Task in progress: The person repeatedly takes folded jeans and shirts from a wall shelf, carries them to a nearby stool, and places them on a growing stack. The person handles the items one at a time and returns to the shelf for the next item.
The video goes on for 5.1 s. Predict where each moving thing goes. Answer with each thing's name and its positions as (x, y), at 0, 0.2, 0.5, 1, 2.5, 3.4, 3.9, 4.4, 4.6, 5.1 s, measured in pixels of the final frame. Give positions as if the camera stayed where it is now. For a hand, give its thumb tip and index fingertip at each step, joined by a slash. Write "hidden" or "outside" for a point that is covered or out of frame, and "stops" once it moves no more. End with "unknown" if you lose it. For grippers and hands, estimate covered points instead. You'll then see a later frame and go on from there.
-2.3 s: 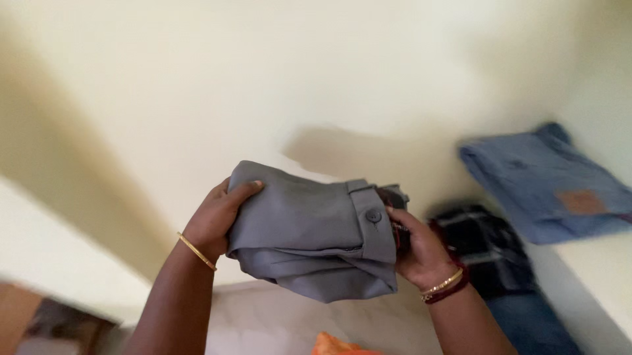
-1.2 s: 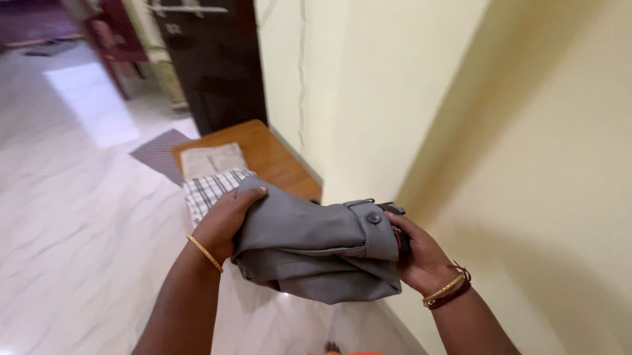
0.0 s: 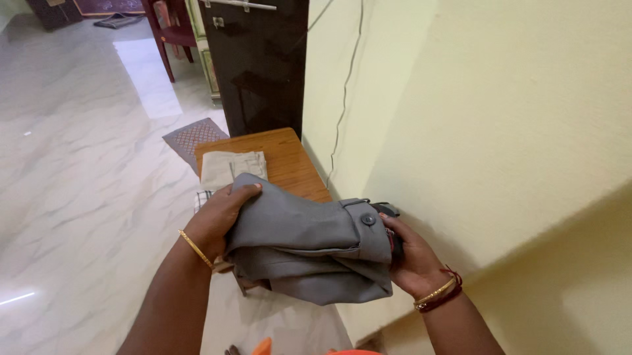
folded grey trousers: (311, 243) (300, 229) (272, 205) (235, 185) (216, 147) (218, 163) (216, 142) (216, 142) (216, 142) hidden
left hand: (257, 185)/(264, 190) (247, 174)/(256, 182) (222, 156)/(234, 163) (193, 144)/(208, 153) (188, 132)/(195, 136) (211, 154)/(217, 159) (227, 112)/(235, 114) (261, 138)/(271, 140) (261, 188)/(272, 193) (268, 264)/(275, 276)
right hand: (387, 217)/(368, 214) (374, 204)/(355, 202) (343, 182)/(327, 184) (302, 163)/(289, 166) (256, 143)/(256, 149) (253, 161)/(255, 167) (262, 129)/(262, 131) (253, 259)/(262, 251) outside outside

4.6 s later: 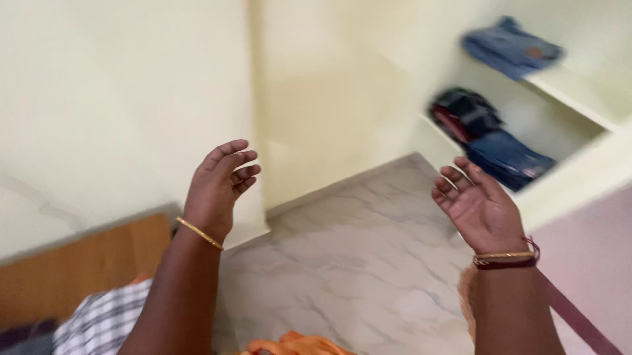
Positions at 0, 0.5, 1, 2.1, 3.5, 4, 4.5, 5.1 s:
left hand: (240, 156)/(245, 146) (351, 126)/(360, 122) (337, 46)/(344, 44) (512, 73)/(519, 71) (577, 51)/(584, 48) (557, 19)/(564, 16) outside outside
right hand: (475, 168)/(461, 163) (570, 196)/(555, 192) (509, 132)/(497, 130) outside outside outside outside outside

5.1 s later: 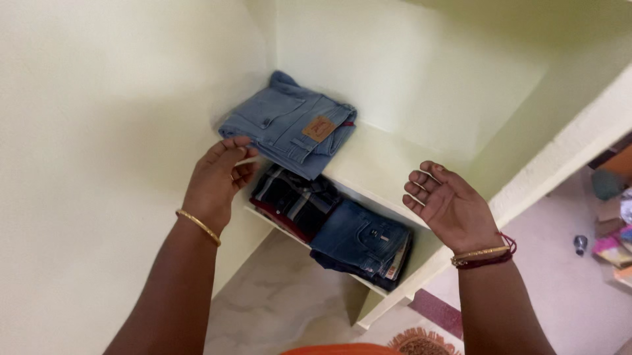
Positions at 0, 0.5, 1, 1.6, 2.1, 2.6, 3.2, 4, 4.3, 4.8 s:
folded light blue jeans with tan patch: (289, 124) (289, 124) (297, 153) (289, 161) (281, 178) (249, 194) (143, 272) outside hidden hidden
left hand: (241, 149)/(248, 145) (242, 123)/(242, 118) (255, 121)/(242, 109) (246, 119)/(226, 111) (227, 112)/(237, 134) (171, 142)/(188, 165) outside/(10, 305) unknown
right hand: (439, 169)/(428, 171) (383, 145)/(369, 143) (347, 146)/(339, 153) (338, 141)/(329, 156) (328, 140)/(320, 154) (310, 160)/(299, 167) (208, 219)/(194, 228) outside unknown

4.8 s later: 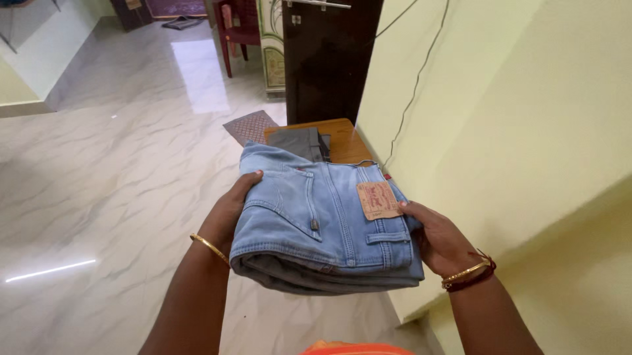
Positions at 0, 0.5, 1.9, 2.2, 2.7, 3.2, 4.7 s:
folded light blue jeans with tan patch: (326, 221) (277, 186) (240, 77) (256, 70) (265, 55) (281, 96) (275, 83)
left hand: (260, 174)/(279, 188) (209, 156)/(233, 169) (201, 54)/(219, 71) (223, 50)/(239, 67) (249, 50)/(256, 67) (269, 112)/(269, 121) (309, 111)/(314, 121)
right hand: (405, 202)/(386, 205) (345, 163)/(331, 169) (298, 71)/(291, 80) (308, 69)/(303, 80) (309, 71)/(306, 81) (319, 123)/(324, 122) (290, 204)/(297, 206)

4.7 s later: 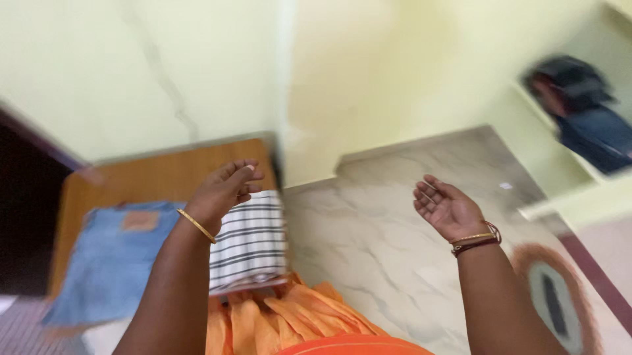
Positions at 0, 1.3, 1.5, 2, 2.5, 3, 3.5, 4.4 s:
left hand: (248, 168)/(256, 166) (503, 41)/(507, 45) (536, 14)/(540, 17) outside outside outside outside outside
right hand: (438, 182)/(427, 178) outside outside outside outside outside outside outside

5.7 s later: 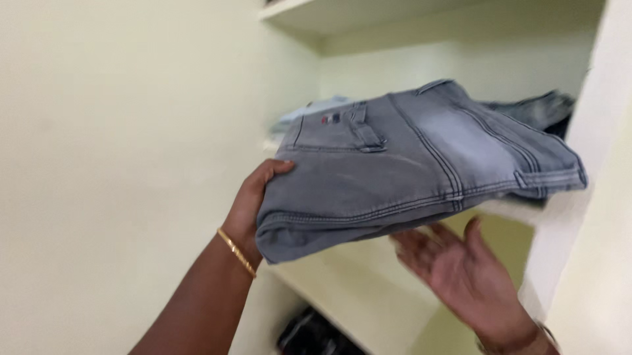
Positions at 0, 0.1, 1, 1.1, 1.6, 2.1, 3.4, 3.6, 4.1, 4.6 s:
folded faded grey jeans: (405, 168) (371, 194) outside outside outside hidden hidden hidden hidden hidden
left hand: (288, 163)/(309, 170) (257, 188)/(280, 197) outside unknown
right hand: (474, 219)/(416, 217) (465, 221)/(417, 204) outside outside outside outside unknown

